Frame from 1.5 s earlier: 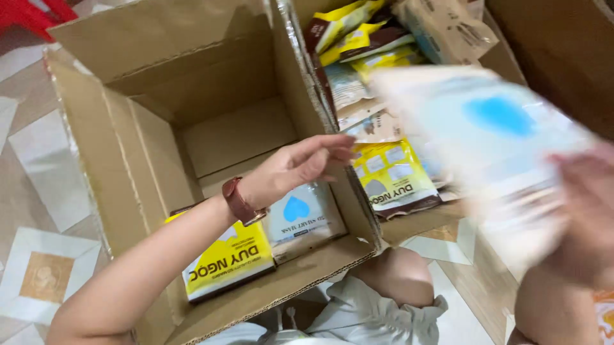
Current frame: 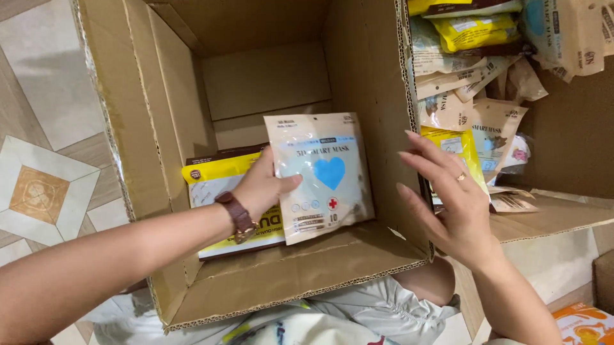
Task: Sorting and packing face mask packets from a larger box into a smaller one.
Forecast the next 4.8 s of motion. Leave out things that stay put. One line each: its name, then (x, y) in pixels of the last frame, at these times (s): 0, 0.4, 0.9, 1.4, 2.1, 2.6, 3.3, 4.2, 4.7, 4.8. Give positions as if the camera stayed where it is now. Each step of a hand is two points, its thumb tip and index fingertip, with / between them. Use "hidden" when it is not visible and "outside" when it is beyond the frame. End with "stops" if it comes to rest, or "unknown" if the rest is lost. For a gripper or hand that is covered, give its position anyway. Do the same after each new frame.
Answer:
beige mask packet with blue heart: (493, 137) (493, 137) (493, 137) (493, 137) (493, 137) (486, 142) outside (371, 192) (314, 161) (319, 173)
left hand: (300, 179)/(294, 152) (306, 191)/(291, 183) (304, 208)/(275, 218) (323, 207)/(346, 196) (342, 210)/(356, 192) (349, 199)/(361, 181) (365, 172)/(377, 159) (325, 137)/(329, 134) (299, 131)/(299, 120) (311, 143)/(310, 130)
right hand: (403, 188)/(408, 153) (399, 189)/(397, 166) (398, 191)/(395, 169) (434, 179)/(434, 156) (477, 117)/(479, 106) (475, 114)/(475, 99) outside (410, 232)/(403, 222) (448, 222)/(456, 215) (441, 222)/(445, 215)

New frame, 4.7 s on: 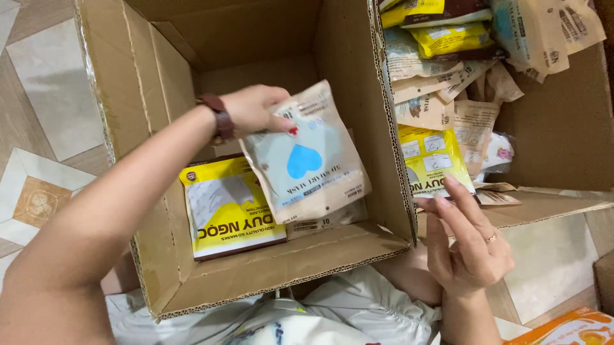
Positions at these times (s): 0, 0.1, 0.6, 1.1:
beige mask packet with blue heart: (307, 156) (313, 168) (320, 185) (321, 184)
left hand: (292, 128)/(293, 119) (304, 140)/(304, 128) (315, 160)/(314, 139) (320, 173)/(319, 121)
right hand: (434, 206)/(441, 196) (428, 206)/(430, 198) (414, 209)/(415, 199) (409, 209)/(410, 199)

